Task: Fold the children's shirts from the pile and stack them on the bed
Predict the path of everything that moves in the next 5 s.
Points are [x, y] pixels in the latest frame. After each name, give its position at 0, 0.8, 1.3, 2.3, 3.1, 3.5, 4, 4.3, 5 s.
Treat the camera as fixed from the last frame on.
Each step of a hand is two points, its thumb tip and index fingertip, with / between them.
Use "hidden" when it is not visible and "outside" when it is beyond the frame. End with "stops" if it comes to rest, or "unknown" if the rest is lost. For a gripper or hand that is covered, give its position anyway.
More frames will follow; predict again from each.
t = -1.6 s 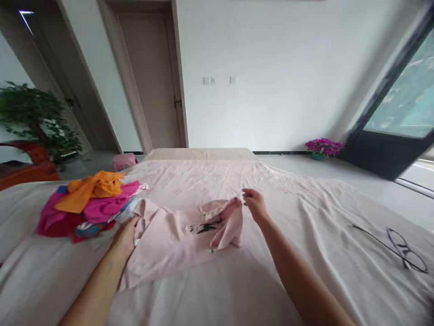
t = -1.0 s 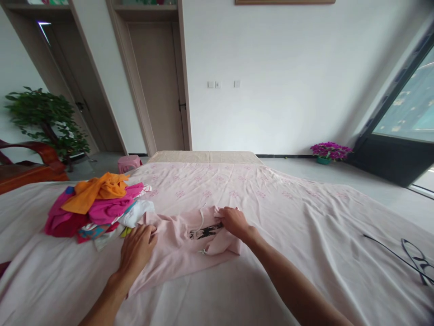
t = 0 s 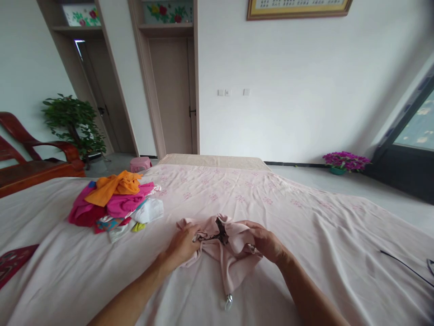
pink printed T-shirt: [224, 245] [170, 197] [169, 198] [169, 198] [170, 195] [197, 215] [199, 219] [214, 218] [210, 232]
left hand: [197, 239]/[202, 231] [154, 207]/[160, 203] [169, 224]/[173, 216] [166, 225]/[172, 218] [197, 204]/[199, 205] [222, 224]/[227, 224] [173, 206]/[173, 201] [183, 211]/[185, 209] [195, 219]/[194, 210]
right hand: [249, 228]/[241, 227] [243, 236]/[236, 232] [243, 238]/[235, 233] [245, 240]/[234, 235] [242, 237]/[234, 233] [242, 228]/[238, 222] [240, 233]/[238, 233] [265, 214]/[262, 215] [216, 268]/[206, 265]

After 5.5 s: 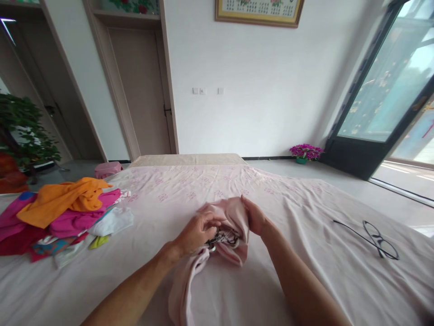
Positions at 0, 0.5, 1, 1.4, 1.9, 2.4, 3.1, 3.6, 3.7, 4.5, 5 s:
pink printed T-shirt: [221, 235] [216, 240] [205, 227] [206, 226] [197, 233] [194, 199] [197, 204] [197, 212] [197, 212] [197, 212] [193, 210]
left hand: [212, 227]/[222, 218] [200, 229]/[201, 230] [159, 209]/[157, 209] [173, 206]/[171, 203] [138, 199]/[136, 194] [151, 216]/[147, 211] [138, 221]/[147, 222] unknown
right hand: [238, 198]/[229, 203] [233, 209]/[232, 208] [252, 203]/[253, 205] [246, 203]/[245, 202] [244, 187]/[240, 187] [236, 202]/[240, 201] [247, 213]/[241, 206] [249, 214]/[244, 209] [242, 212]/[237, 204] [232, 226]/[215, 219] [218, 214]/[216, 216]

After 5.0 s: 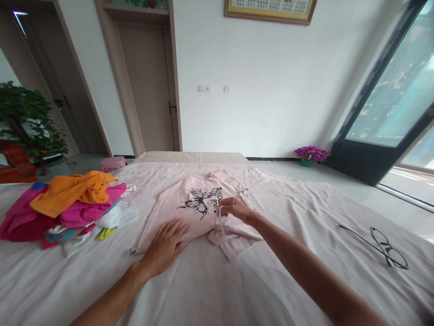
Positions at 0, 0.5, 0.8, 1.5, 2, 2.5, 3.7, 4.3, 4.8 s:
pink printed T-shirt: [198, 208] [200, 210] [200, 210] [203, 214] [202, 218] hidden [203, 222] [200, 217] [202, 220]
left hand: [186, 242]/[189, 227] [186, 242]/[188, 226] [181, 241]/[185, 226] [141, 241]/[150, 242] [145, 233]/[153, 235] unknown
right hand: [223, 214]/[220, 215] [215, 187]/[213, 183] [221, 214]/[218, 216] [264, 255]/[255, 261] [247, 223]/[236, 222] [227, 212]/[223, 204] [227, 211]/[223, 204] [227, 210]/[223, 203] [229, 212]/[229, 201]

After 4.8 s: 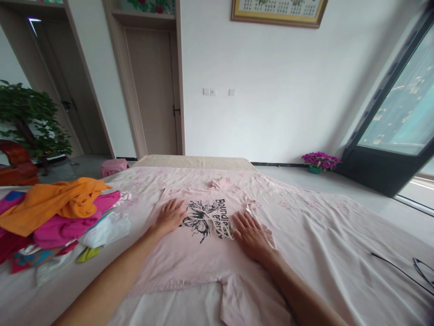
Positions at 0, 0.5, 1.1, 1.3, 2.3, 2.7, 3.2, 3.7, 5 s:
pink printed T-shirt: [202, 237] [202, 237] [202, 237] [202, 237] [199, 235] [196, 230] [204, 214] [202, 216] [198, 235]
left hand: [187, 212]/[184, 202] [181, 234]/[181, 219] [205, 317]/[215, 293] outside/[240, 323] [170, 298]/[184, 277] [127, 272]/[130, 271] [155, 214]/[154, 206] [143, 242]/[155, 240] [133, 240]/[133, 238]
right hand: [235, 230]/[234, 216] [242, 230]/[243, 216] [291, 288]/[272, 285] [298, 309]/[275, 299] [241, 243]/[243, 236] [250, 225]/[248, 227] [252, 203]/[248, 198] [263, 246]/[249, 242] [250, 231]/[245, 221]

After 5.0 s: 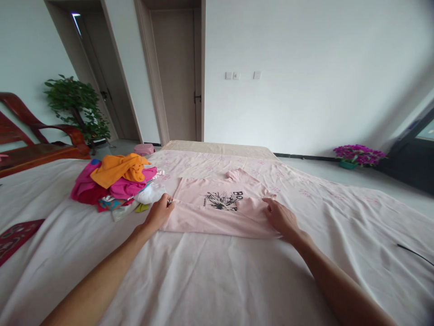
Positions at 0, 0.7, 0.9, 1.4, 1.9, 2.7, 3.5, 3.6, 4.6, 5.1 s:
left hand: [173, 203]/[172, 202] [173, 208]/[171, 207] [172, 207]/[170, 206] [178, 209]/[182, 200] [193, 220]/[199, 208] [191, 219]/[194, 207] [191, 220]/[194, 206] [193, 221]/[199, 207] [191, 219]/[192, 209] [237, 196]/[230, 195]
right hand: [269, 209]/[264, 201] [285, 223]/[289, 227] [285, 211]/[283, 213] [282, 207]/[279, 208] [262, 193]/[260, 194] [285, 213]/[290, 223] [289, 219]/[291, 218] [275, 217]/[273, 208] [261, 211]/[259, 212] [249, 209]/[247, 199]

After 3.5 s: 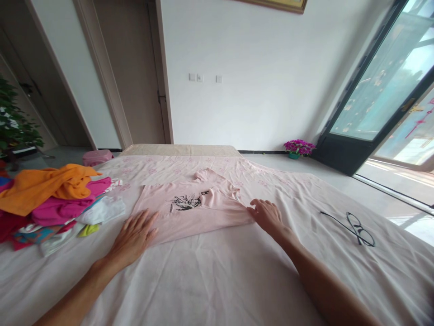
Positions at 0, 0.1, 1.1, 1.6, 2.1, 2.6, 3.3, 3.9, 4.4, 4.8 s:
pink printed T-shirt: [189, 211] [189, 211] [189, 211] [189, 211] [189, 211] [189, 211] [189, 211] [189, 211] [185, 209] [180, 208]
left hand: [154, 230]/[158, 214] [157, 230]/[163, 213] [154, 228]/[156, 217] [203, 195]/[197, 194] [203, 201]/[204, 195] [188, 214]/[186, 201] [155, 219]/[154, 205] [152, 219]/[152, 205] [152, 218]/[153, 205] [146, 209]/[148, 200]
right hand: [248, 208]/[250, 206] [236, 208]/[234, 200] [224, 206]/[223, 206] [215, 206]/[213, 196] [216, 202]/[218, 193] [218, 200]/[222, 190] [218, 204]/[220, 193] [222, 179]/[220, 175] [212, 175]/[212, 176] [220, 190]/[216, 190]

